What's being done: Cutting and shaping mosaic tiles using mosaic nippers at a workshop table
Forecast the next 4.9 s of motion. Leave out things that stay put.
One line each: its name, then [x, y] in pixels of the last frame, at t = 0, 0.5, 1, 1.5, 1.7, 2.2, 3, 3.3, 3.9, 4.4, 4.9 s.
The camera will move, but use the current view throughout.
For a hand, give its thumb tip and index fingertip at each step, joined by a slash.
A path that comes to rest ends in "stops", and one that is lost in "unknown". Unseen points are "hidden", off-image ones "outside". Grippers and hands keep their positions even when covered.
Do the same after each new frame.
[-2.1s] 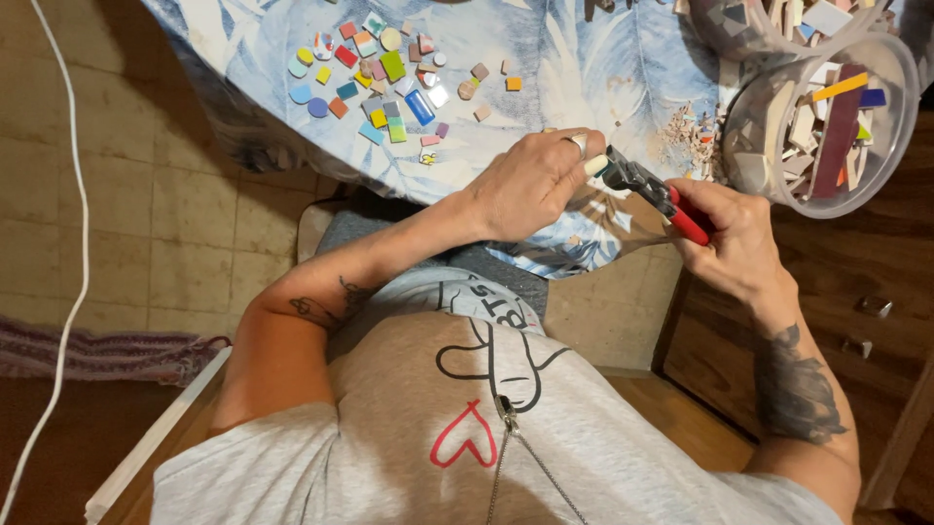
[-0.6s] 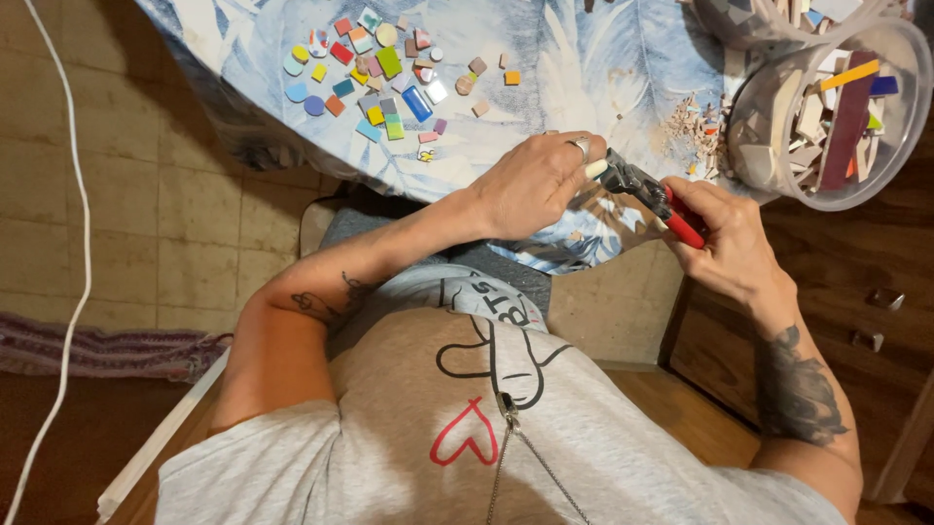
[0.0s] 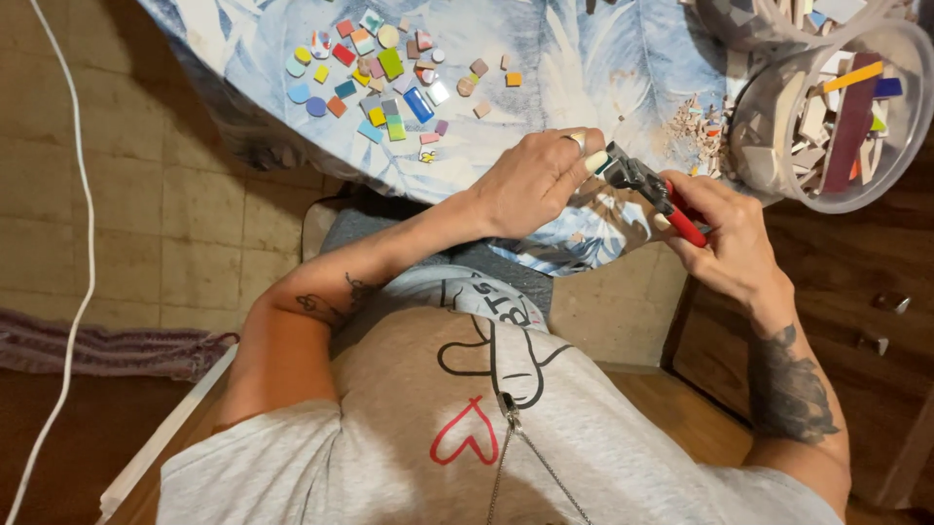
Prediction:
red-handled mosaic nippers: [652, 191] [651, 191] [704, 159] [724, 151] [719, 146] [680, 157] [697, 187] [705, 170] [668, 194] stops
dark teal square tile: [604, 168] [602, 166] [594, 150] [588, 151] [590, 147] [592, 142] [613, 171] [615, 169] [620, 159] stops
left hand: [586, 159]/[572, 177] [582, 161]/[580, 171] [580, 159]/[576, 167] [567, 191]/[575, 168] [563, 190]/[577, 168] [566, 160]/[586, 161] [618, 179]/[611, 203] [634, 157]/[601, 190] [635, 145]/[614, 166] [638, 149]/[609, 172] [639, 151]/[606, 176]
right hand: [671, 229]/[659, 177] [674, 227]/[658, 175] [665, 207]/[664, 175] [654, 191]/[665, 151] [646, 194]/[662, 153] [628, 199]/[645, 156] [620, 187]/[653, 166] [695, 204]/[700, 152] [696, 236]/[684, 178] [699, 240]/[686, 178] [694, 234]/[683, 191]

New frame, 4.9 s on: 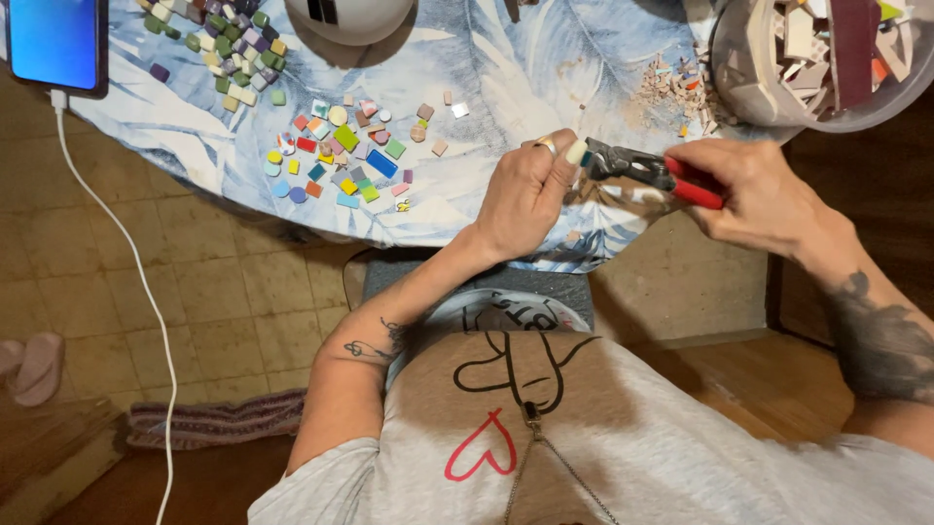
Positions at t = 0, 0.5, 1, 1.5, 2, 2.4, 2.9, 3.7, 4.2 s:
red-handled mosaic nippers: [652, 171] [666, 155] [716, 140] [712, 124] [719, 127] [727, 161] [804, 235] [572, 139] [554, 153]
dark teal square tile: [587, 157] [584, 152] [575, 158] [505, 158] [441, 159] [394, 159] stops
left hand: [576, 149]/[561, 179] [573, 146]/[562, 177] [559, 158]/[559, 203] [580, 176]/[601, 164] [388, 159]/[379, 161] [531, 225]/[515, 158] [707, 115]/[692, 41] [571, 116]/outside [540, 77]/[593, 46]
right hand: [694, 200]/[670, 158] [681, 194]/[663, 149] [668, 186]/[670, 151] [663, 181]/[665, 152] [660, 181]/[667, 146] [678, 193]/[688, 157] [775, 241]/[778, 209] [612, 129]/[655, 65] [576, 155]/[605, 73]

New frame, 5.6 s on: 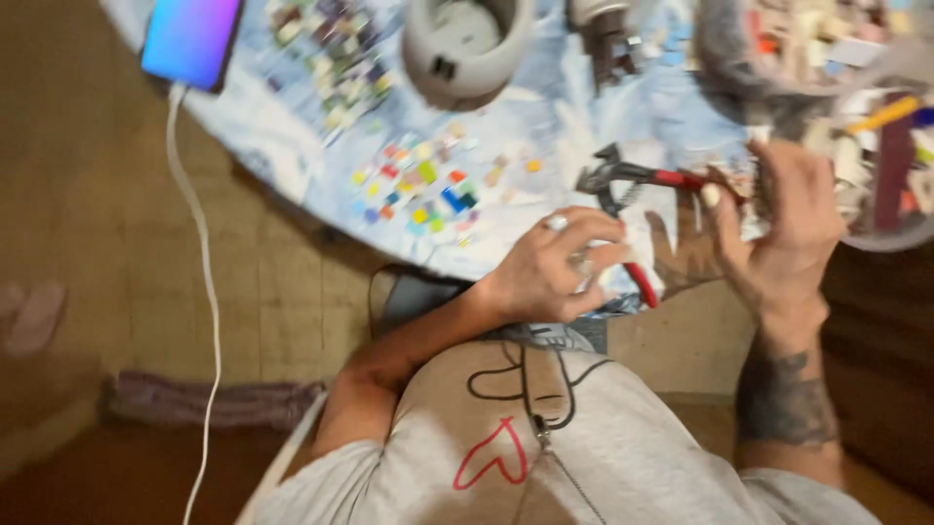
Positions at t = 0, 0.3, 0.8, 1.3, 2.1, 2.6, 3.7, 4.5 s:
small light blue tile: hidden hidden hidden hidden outside outside [531, 241] [520, 250]
left hand: [605, 274]/[632, 253] [618, 238]/[633, 215] [607, 202]/[642, 183] [605, 202]/[639, 190] [605, 199]/[649, 184] [617, 205]/[641, 190] [542, 282]/[557, 234] [533, 277]/[554, 244]
right hand: [722, 187]/[757, 142] outside [850, 22]/outside [896, 6]/outside outside [893, 12]/outside [546, 254]/[545, 234] [642, 254]/[666, 265]

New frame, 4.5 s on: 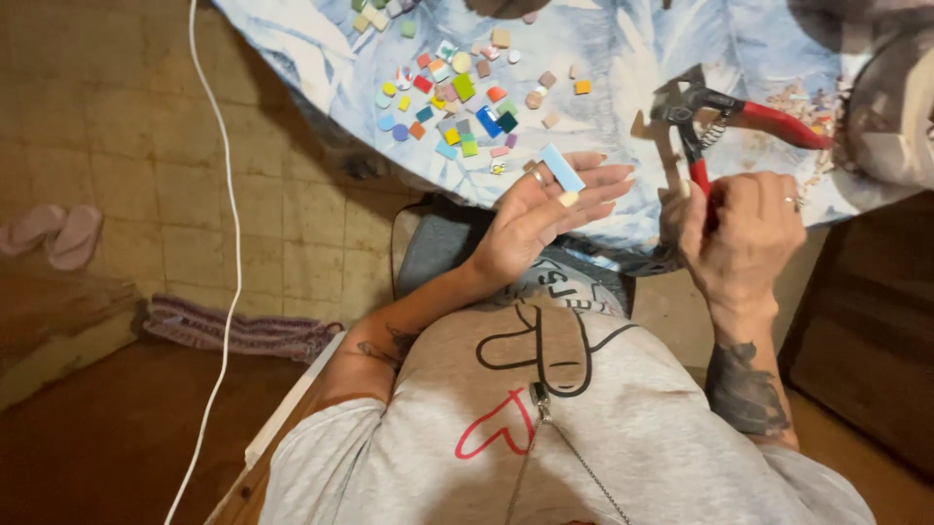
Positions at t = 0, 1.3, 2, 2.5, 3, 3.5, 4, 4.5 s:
red-handled mosaic nippers: [718, 134] [705, 159] [681, 171] [681, 170] [680, 169] [708, 140] [686, 188] [691, 182]
small light blue tile: [562, 169] [617, 157] [606, 163] [602, 158] [609, 157] hidden hidden hidden
left hand: [578, 191]/[603, 159] [593, 148]/[603, 144] [592, 156]/[603, 150] [585, 140]/[593, 150] [601, 153]/[597, 160] [598, 143]/[586, 154] [584, 182]/[597, 167] [624, 186]/[631, 177]
right hand: [700, 180]/[725, 196] [738, 191]/[726, 143] [732, 200]/[704, 148] [733, 201]/[705, 155] [733, 201]/[711, 163] [724, 164]/[743, 147] [697, 219]/[722, 180] [699, 210]/[729, 179]

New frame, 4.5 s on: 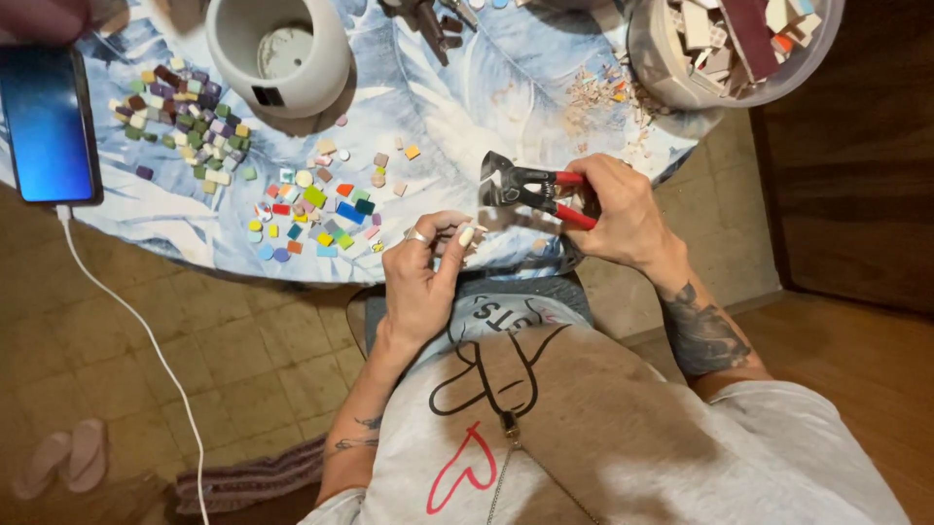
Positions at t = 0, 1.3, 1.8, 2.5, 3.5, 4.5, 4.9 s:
red-handled mosaic nippers: [543, 193] [663, 151] [665, 155] [659, 157] [667, 160] stops
small light blue tile: hidden [585, 143] [601, 142] [601, 146] [613, 152] stops
left hand: [465, 233]/[467, 223] [575, 138]/[578, 134] [589, 135]/[597, 128] [588, 136]/[596, 132] [604, 139]/[592, 166] [609, 138]/[597, 160] [606, 141]/[594, 170]
right hand: [559, 213]/[564, 180] [699, 171]/[679, 141] [698, 183]/[680, 145] [699, 182]/[684, 156] [698, 188]/[692, 160] [706, 192]/[683, 145] [697, 187]/[685, 157]

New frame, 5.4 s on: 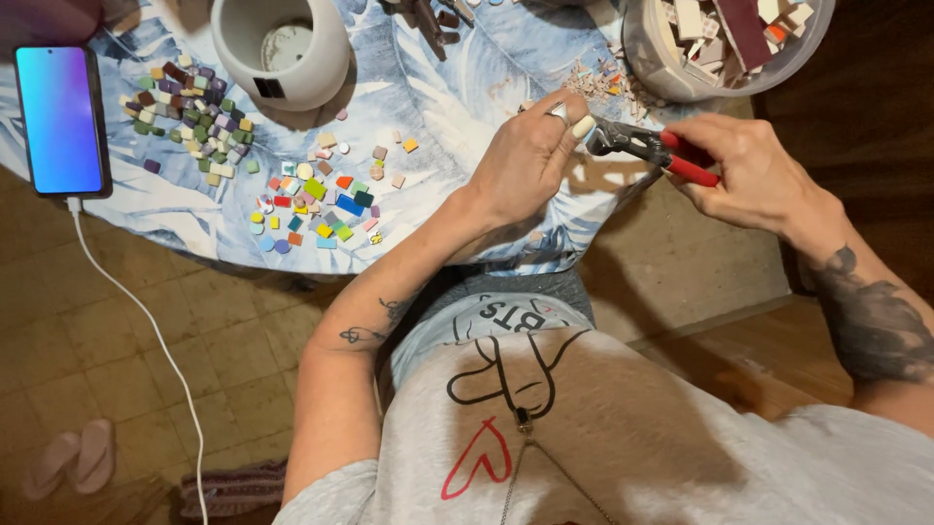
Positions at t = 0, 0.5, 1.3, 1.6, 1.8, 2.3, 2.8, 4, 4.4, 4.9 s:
red-handled mosaic nippers: [655, 149] [647, 163] [547, 184] [548, 187] [569, 167] [583, 173] [621, 167] [610, 187] [618, 186] [621, 186]
small light blue tile: [590, 139] [502, 170] [506, 199] [506, 199] [506, 199] [506, 199] [506, 199] [509, 196] [522, 194] [525, 195]
left hand: [584, 124]/[577, 159] [486, 174]/[515, 182] [496, 212]/[511, 191] [519, 210]/[518, 214] [518, 198]/[520, 203] [510, 208]/[514, 211] [489, 194]/[509, 207] [491, 194]/[502, 205] [501, 187]/[513, 199] [504, 189]/[514, 200]
right hand: [689, 177]/[667, 137] [600, 197]/[592, 180] [488, 205]/[511, 193] [516, 216]/[530, 193] [517, 205]/[534, 178] [517, 202]/[539, 175] [598, 189]/[598, 175] [628, 212]/[600, 174] [635, 212]/[609, 170] [640, 212]/[612, 174]

